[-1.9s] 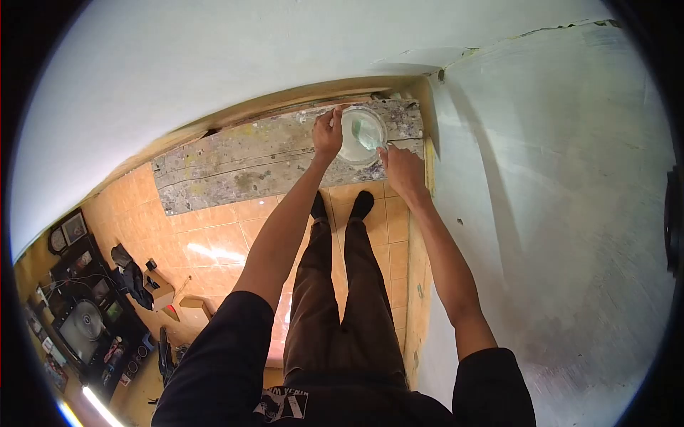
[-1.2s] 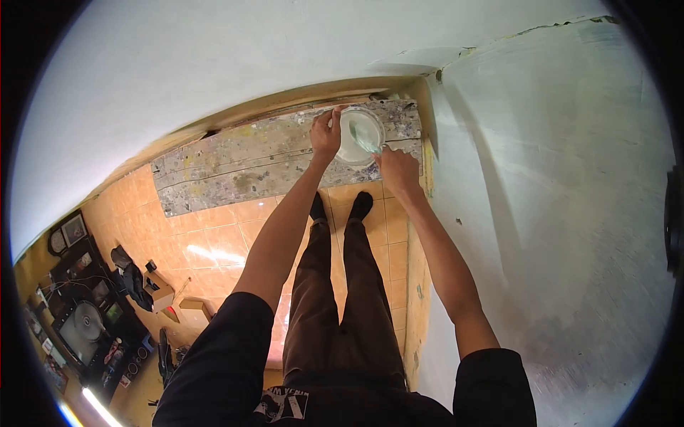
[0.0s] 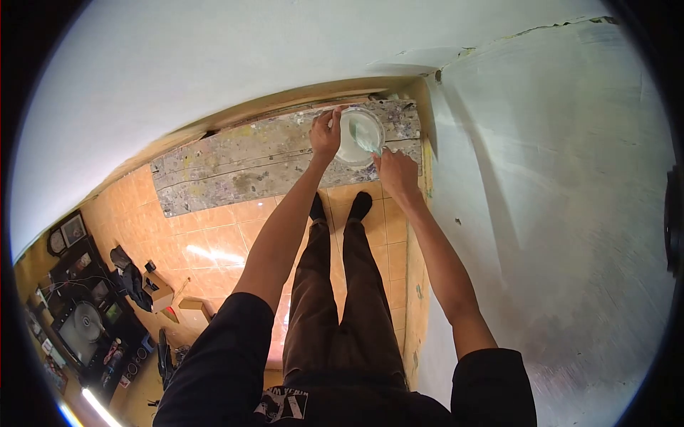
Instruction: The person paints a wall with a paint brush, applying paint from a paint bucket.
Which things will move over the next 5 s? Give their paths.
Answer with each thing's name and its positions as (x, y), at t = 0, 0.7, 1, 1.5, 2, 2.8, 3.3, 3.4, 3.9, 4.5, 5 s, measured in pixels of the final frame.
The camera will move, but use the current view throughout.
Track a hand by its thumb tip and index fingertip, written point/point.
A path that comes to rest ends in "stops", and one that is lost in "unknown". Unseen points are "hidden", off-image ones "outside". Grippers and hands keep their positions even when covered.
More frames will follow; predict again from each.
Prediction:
green paint brush: (368, 144) (367, 143) (367, 144) (369, 140) (367, 146) (504, 380) outside outside outside outside outside
left hand: (340, 110)/(345, 109) (341, 109)/(344, 109) (341, 109)/(344, 109) (326, 120)/(321, 111) (316, 174)/(314, 162) (472, 379)/(484, 360) outside outside outside outside outside
right hand: (374, 156)/(387, 160) (374, 157)/(386, 161) (374, 157)/(387, 162) (380, 160)/(381, 173) (374, 162)/(366, 172) (486, 394)/(465, 386) outside outside outside outside outside

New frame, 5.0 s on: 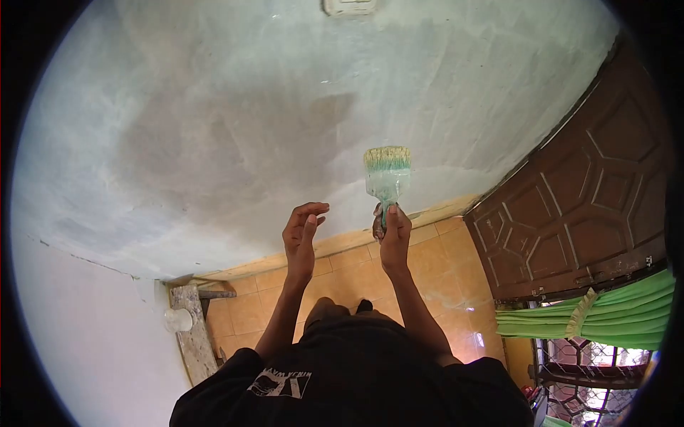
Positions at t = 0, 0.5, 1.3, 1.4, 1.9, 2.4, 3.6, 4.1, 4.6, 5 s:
green paint brush: (387, 183) (427, 130) (441, 55) (438, 62) (435, 68) (437, 66) (424, 99) (420, 102) (417, 101) (437, 48)
right hand: (393, 205)/(377, 217) (431, 152)/(415, 161) (449, 73)/(436, 83) (443, 80)/(432, 92) (440, 86)/(435, 103) (441, 82)/(436, 100) (431, 111)/(426, 130) (425, 116)/(422, 133) (420, 115)/(418, 132) (442, 67)/(438, 86)

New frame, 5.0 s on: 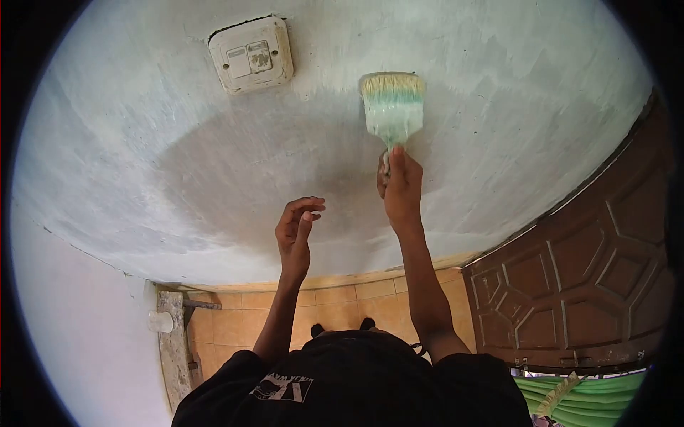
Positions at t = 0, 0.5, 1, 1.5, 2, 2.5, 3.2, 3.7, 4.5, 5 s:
green paint brush: (393, 116) (387, 144) (390, 168) (377, 199) (372, 207) (372, 208) (374, 218) (368, 235) (373, 199) (374, 202)
left hand: (309, 212)/(315, 201) (306, 219)/(312, 210) (303, 218)/(310, 208) (301, 214)/(307, 204) (300, 215)/(307, 207) (321, 216)/(326, 209) (313, 227)/(318, 221) (317, 224)/(322, 217) (317, 222)/(322, 215) (318, 217)/(323, 210)
right hand: (395, 146)/(388, 172) (390, 172)/(378, 195) (390, 191)/(380, 213) (378, 215)/(375, 234) (374, 219)/(371, 239) (373, 221)/(372, 240) (374, 231)/(371, 250) (369, 244)/(369, 259) (373, 213)/(371, 230) (373, 212)/(368, 230)

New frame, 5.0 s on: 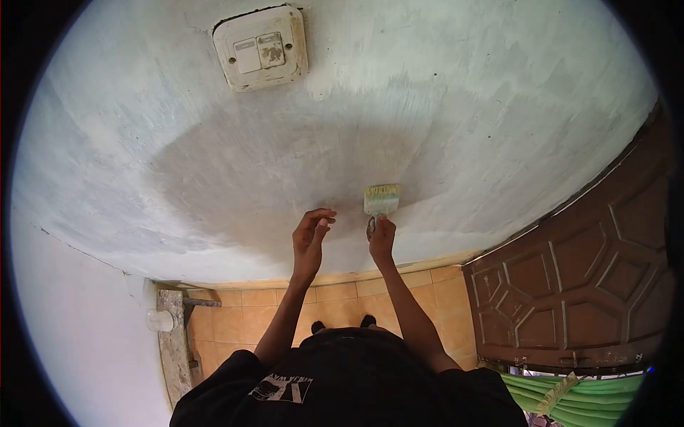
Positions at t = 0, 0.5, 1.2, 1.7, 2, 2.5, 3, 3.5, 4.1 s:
green paint brush: (382, 204) (377, 205) (370, 230) (368, 234) (374, 210) (375, 211) (375, 208) (371, 216) (374, 229)
right hand: (380, 214)/(376, 232) (376, 215)/(373, 232) (373, 240)/(370, 256) (371, 245)/(369, 262) (373, 223)/(371, 240) (376, 224)/(372, 243) (376, 221)/(373, 239) (372, 227)/(370, 245) (377, 241)/(373, 257)

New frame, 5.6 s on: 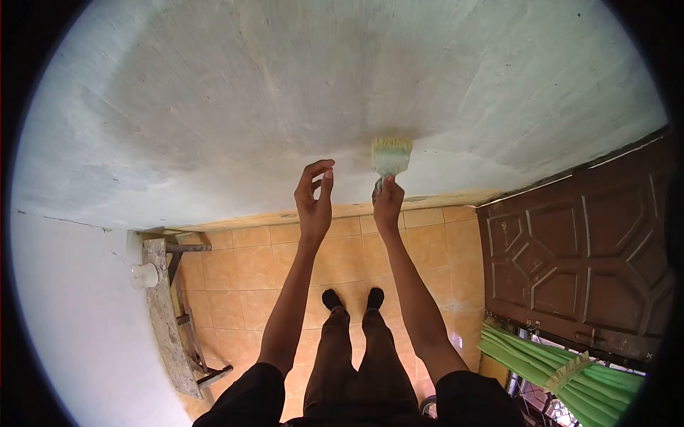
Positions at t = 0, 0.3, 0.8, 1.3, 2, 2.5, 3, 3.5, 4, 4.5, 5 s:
green paint brush: (390, 160) (381, 145) (375, 141) (363, 132) (376, 153) (387, 148) (401, 138) (402, 153) (401, 148) (404, 149) (383, 151)
left hand: (329, 171)/(331, 164) (332, 174)/(334, 169) (328, 176)/(331, 171) (337, 175)/(324, 160) (343, 173)/(333, 160) (340, 169)/(334, 157) (344, 171)/(340, 159) (352, 168)/(349, 157) (353, 168)/(351, 159) (358, 164)/(357, 155) (344, 167)/(343, 157)
right hand: (389, 174)/(379, 194) (382, 156)/(378, 178) (376, 154)/(372, 176) (368, 147)/(366, 171) (380, 165)/(373, 187) (389, 162)/(384, 186) (403, 154)/(393, 175) (406, 163)/(400, 186) (404, 162)/(396, 184) (407, 160)/(403, 182) (386, 164)/(383, 184)

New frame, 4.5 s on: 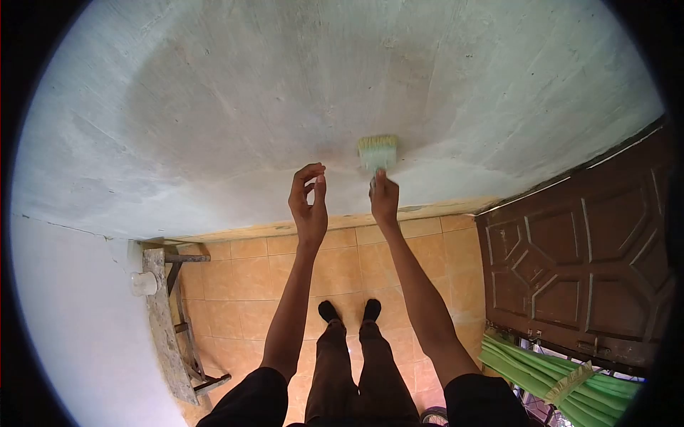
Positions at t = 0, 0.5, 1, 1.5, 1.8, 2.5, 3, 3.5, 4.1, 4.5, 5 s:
green paint brush: (378, 158) (357, 161) (346, 150) (372, 160) (391, 143) (387, 163) (391, 166) (405, 172) (392, 174) (444, 118) (464, 42)
left hand: (320, 177)/(321, 167) (307, 179)/(308, 170) (292, 179)/(293, 170) (302, 185)/(304, 177) (314, 183)/(316, 177) (342, 182)/(344, 176) (348, 187)/(348, 181) (346, 191)/(347, 185) (344, 186)/(344, 180) (340, 197)/(341, 191) (322, 152)/(328, 138)
right hand: (380, 170)/(379, 192) (360, 174)/(358, 195) (348, 163)/(346, 185) (372, 171)/(366, 190) (390, 158)/(380, 182) (389, 174)/(387, 195) (393, 178)/(391, 198) (406, 185)/(400, 203) (398, 189)/(389, 206) (447, 143)/(427, 152) (456, 81)/(445, 87)

